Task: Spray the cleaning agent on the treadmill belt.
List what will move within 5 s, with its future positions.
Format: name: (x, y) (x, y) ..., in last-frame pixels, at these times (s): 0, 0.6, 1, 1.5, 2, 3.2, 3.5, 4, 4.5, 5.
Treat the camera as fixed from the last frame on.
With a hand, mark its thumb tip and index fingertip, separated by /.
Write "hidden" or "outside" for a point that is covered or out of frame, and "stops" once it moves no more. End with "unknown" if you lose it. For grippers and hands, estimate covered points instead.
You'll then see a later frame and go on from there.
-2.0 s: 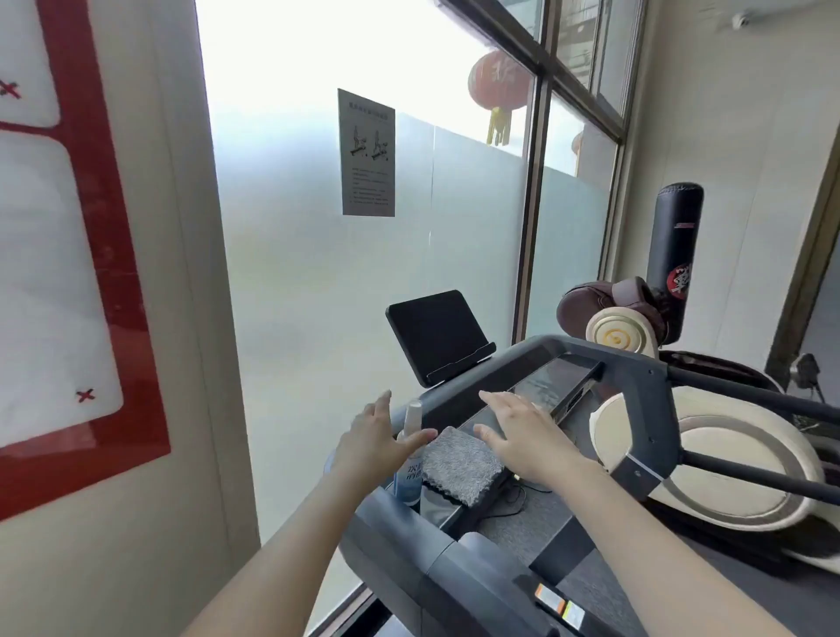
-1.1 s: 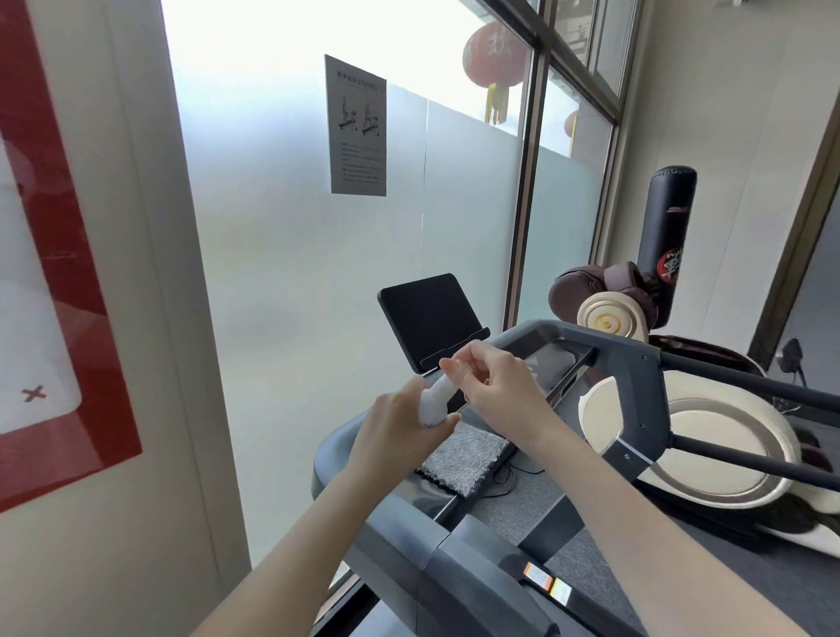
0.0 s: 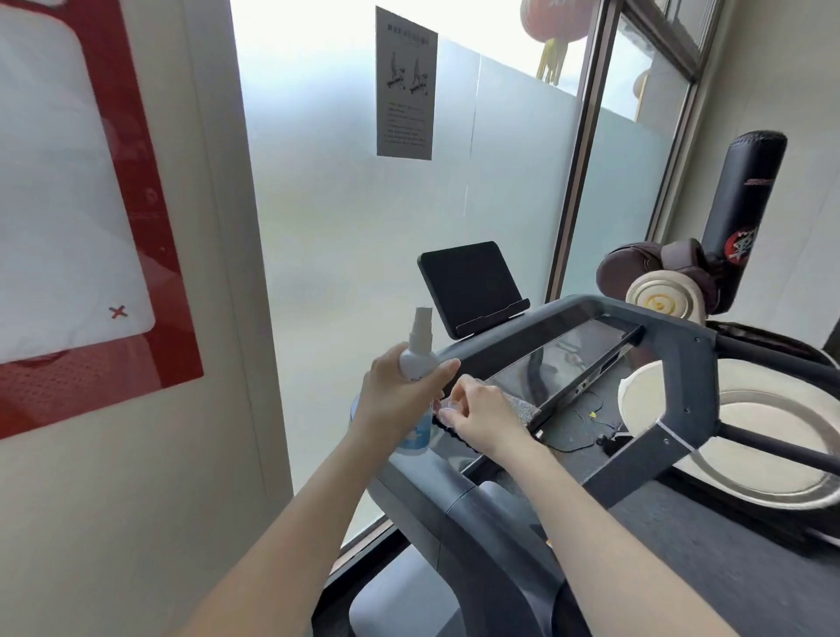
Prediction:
white spray bottle with blue label: (416, 387) (381, 406) (401, 396) (405, 397) (407, 393) outside outside outside outside outside
small clear bottle cap: (444, 414) (437, 432) (439, 430) (439, 430) (439, 430) (439, 430) hidden hidden hidden hidden
gray fluffy rag: (505, 414) (505, 414) (478, 412) (473, 413) (493, 384) hidden hidden outside outside outside
left hand: (464, 361)/(432, 372) (423, 377)/(402, 385) (440, 372)/(420, 380) (442, 376)/(422, 383) (447, 373)/(425, 379) outside outside outside outside outside
right hand: (441, 408)/(452, 401) (431, 417)/(440, 399) (484, 376)/(490, 377) (475, 386)/(479, 378) (494, 347)/(497, 344) (765, 614)/(752, 604) outside outside outside outside

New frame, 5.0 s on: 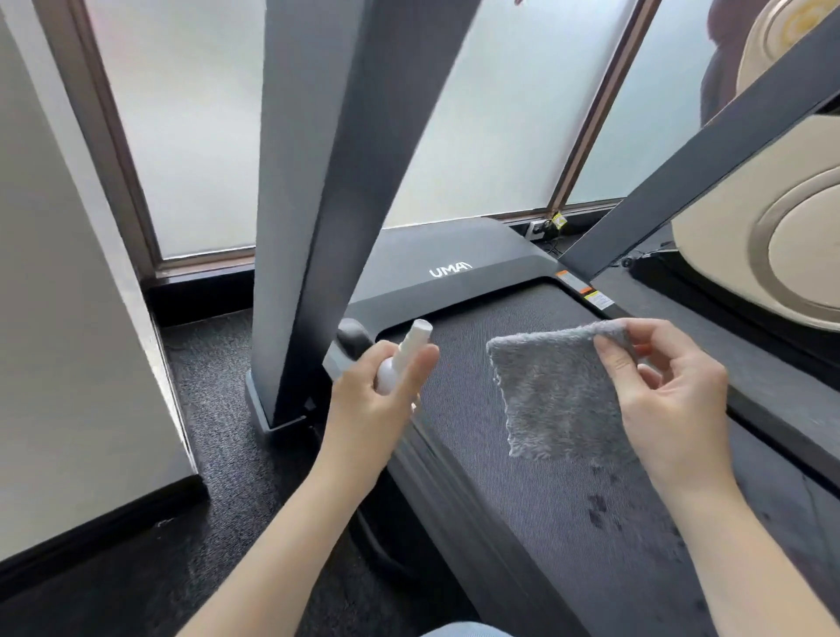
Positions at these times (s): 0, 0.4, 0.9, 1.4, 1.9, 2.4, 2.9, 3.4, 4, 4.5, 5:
white spray bottle with blue label: (388, 378) (448, 341) (473, 327) (436, 314) (414, 332) (423, 326) (487, 299) (541, 282) (554, 305) (597, 332) (517, 357)
gray fluffy rag: (562, 391) (645, 405) (678, 407) (639, 394) (618, 398) (611, 396) (638, 373) (652, 361) (661, 376) (727, 431) (726, 448)
left hand: (437, 350)/(417, 385) (498, 328)/(461, 334) (523, 322)/(486, 328) (495, 302)/(443, 321) (466, 318)/(430, 337) (477, 307)/(435, 330) (529, 283)/(498, 303) (584, 269)/(555, 279) (605, 297)/(568, 309) (651, 325)/(617, 334) (566, 342)/(532, 363)
right hand: (595, 335)/(596, 334) (680, 360)/(684, 365) (710, 375)/(708, 367) (653, 362)/(660, 357) (630, 364)/(637, 363) (625, 362)/(628, 359) (650, 346)/(653, 344) (667, 343)/(662, 341) (674, 346)/(676, 348) (745, 394)/(746, 395) (747, 406)/(750, 406)

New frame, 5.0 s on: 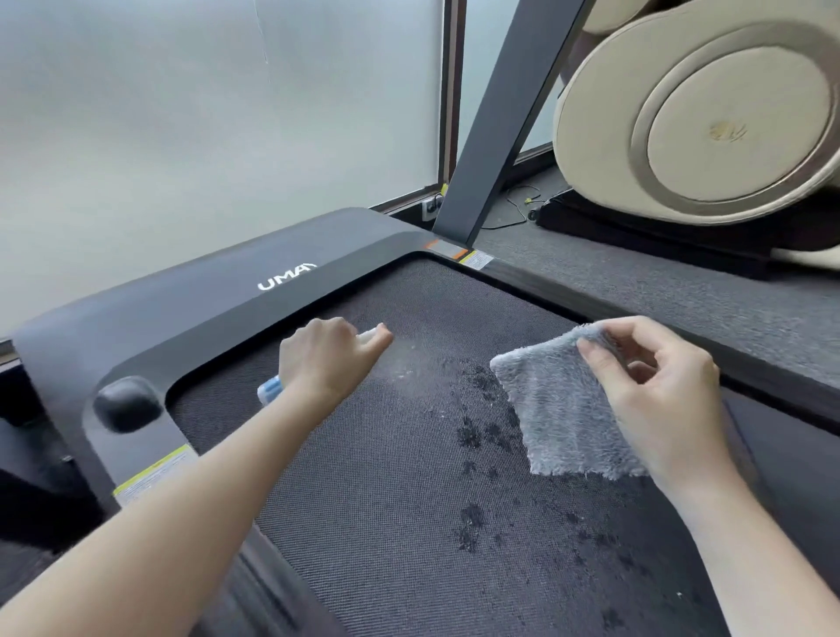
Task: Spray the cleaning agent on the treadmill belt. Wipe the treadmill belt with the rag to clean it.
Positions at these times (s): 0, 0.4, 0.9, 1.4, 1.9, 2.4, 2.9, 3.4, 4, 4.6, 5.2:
white spray bottle with blue label: (322, 363) (227, 440) (333, 506) (479, 420) (565, 337) (553, 328) (302, 330) (103, 329) (143, 340) (154, 352) (247, 323)
gray fluffy rag: (570, 405) (535, 412) (622, 437) (749, 451) (837, 465) (805, 460) (479, 384) (260, 387) (272, 382) (340, 340) (412, 292)
left hand: (383, 323)/(345, 363) (316, 395)/(251, 437) (415, 477)/(350, 509) (554, 396)/(498, 423) (634, 315)/(586, 332) (614, 300)/(574, 330) (381, 283)/(324, 331) (183, 262)/(131, 323) (215, 286)/(161, 337) (228, 301)/(177, 352) (305, 288)/(262, 325)
right hand: (581, 339)/(582, 338) (546, 339)/(546, 343) (642, 358)/(645, 356) (781, 375)/(781, 375) outside (827, 398)/(823, 400) (474, 329)/(474, 332) (242, 331)/(244, 333) (221, 399)/(216, 361) (299, 340)/(299, 314) (387, 292)/(379, 273)

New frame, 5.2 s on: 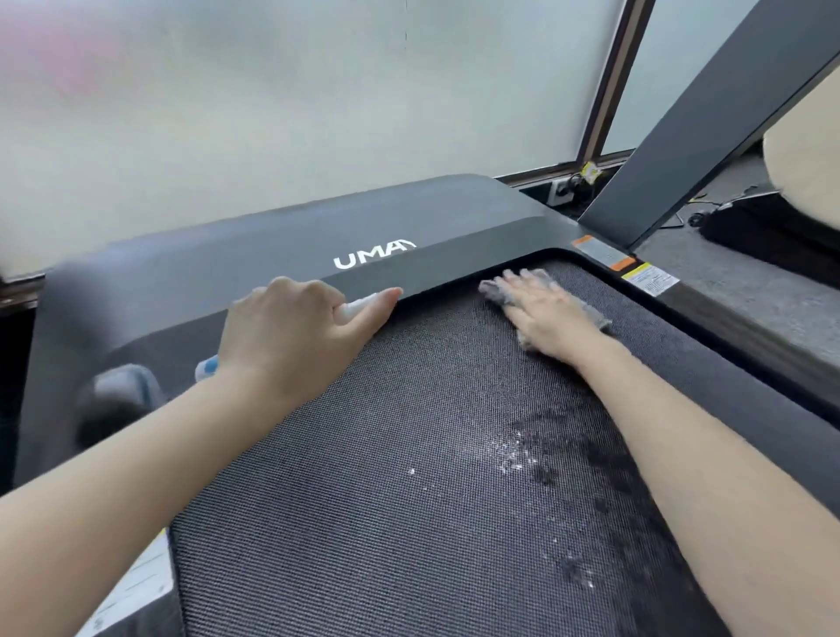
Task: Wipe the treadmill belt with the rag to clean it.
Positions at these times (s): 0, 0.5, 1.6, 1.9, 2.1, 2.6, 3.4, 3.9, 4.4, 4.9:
white spray bottle with blue label: (291, 336) (319, 357) (210, 472) (153, 485) (148, 488) (163, 502) (146, 521) (157, 526) (126, 560) (87, 580)
gray fluffy rag: (545, 310) (504, 386) (386, 568) (525, 411) (503, 467) (523, 413) (474, 530) (447, 506) (443, 500) (460, 475)
left hand: (397, 292)/(316, 341) (426, 309)/(339, 362) (337, 394)/(247, 474) (282, 392)/(191, 483) (286, 383)/(190, 484) (311, 412)/(211, 497) (281, 431)/(190, 515) (297, 437)/(211, 514) (282, 476)/(186, 544) (253, 513)/(165, 561)
right hand: (507, 303)/(501, 271) (460, 389)/(440, 344) (332, 604)/(301, 524) (472, 412)/(469, 363) (439, 472)/(428, 410) (464, 407)/(463, 362) (406, 540)/(392, 458) (383, 516)/(370, 443) (376, 504)/(367, 438) (389, 473)/(386, 411)

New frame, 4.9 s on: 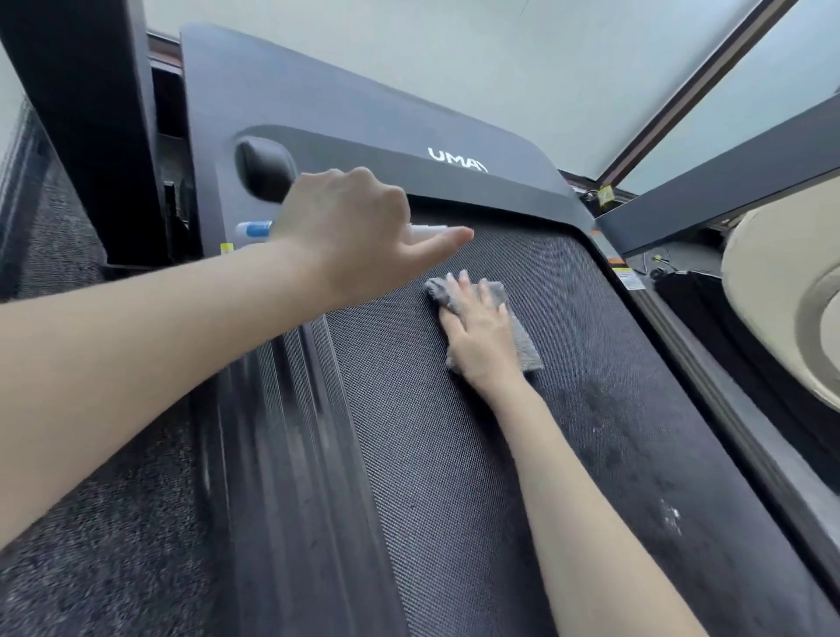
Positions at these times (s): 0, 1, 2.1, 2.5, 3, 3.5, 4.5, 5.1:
white spray bottle with blue label: (346, 235) (377, 232) (382, 236) (408, 243) (380, 234) (394, 297) (523, 417) (616, 427)
gray fluffy rag: (484, 327) (500, 329) (554, 325) (553, 382) (449, 325) (490, 572) (484, 579) outside
left hand: (476, 231)/(376, 252) (500, 228)/(392, 245) (503, 241)/(393, 252) (525, 251)/(418, 264) (505, 247)/(392, 259) (559, 321)/(411, 313) (636, 411)/(538, 427) (714, 432)/(633, 439)
right hand: (439, 306)/(446, 270) (461, 307)/(464, 272) (523, 302)/(534, 278) (519, 365)/(517, 327) (408, 311)/(403, 270) (442, 564)/(431, 483) (428, 564)/(426, 483) outside/(691, 610)

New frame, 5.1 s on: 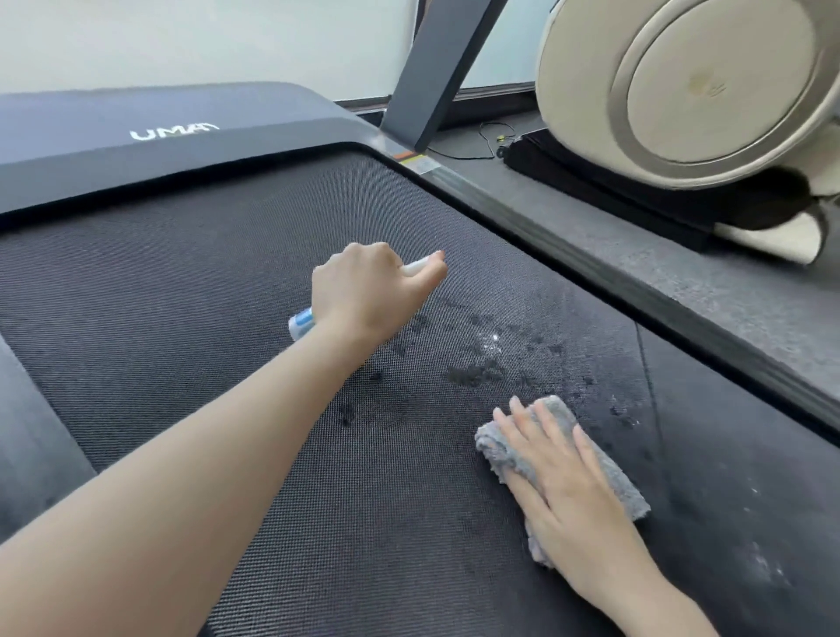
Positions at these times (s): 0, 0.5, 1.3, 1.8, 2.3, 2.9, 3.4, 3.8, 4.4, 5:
white spray bottle with blue label: (362, 294) (434, 255) (374, 295) (201, 310) (239, 310) (221, 320) (195, 334) (129, 381) (116, 416) (177, 386)
gray fluffy rag: (562, 475) (586, 471) (537, 471) (301, 433) (544, 304) (403, 357) (403, 389) (424, 380) (317, 506) (307, 525)
left hand: (438, 252)/(385, 296) (503, 218)/(458, 255) (457, 264)/(386, 302) (304, 261)/(213, 317) (333, 267)/(253, 319) (328, 274)/(241, 327) (320, 282)/(215, 339) (268, 332)/(167, 387) (248, 372)/(157, 414) (305, 340)/(205, 388)
right hand: (514, 470)/(491, 405) (531, 453)/(520, 403) (484, 468)/(465, 403) (252, 452)/(216, 397) (506, 290)/(513, 267) (359, 361)/(343, 317) (342, 388)/(334, 336) (371, 379)/(365, 333) (270, 539)/(235, 471) (259, 565)/(216, 496)

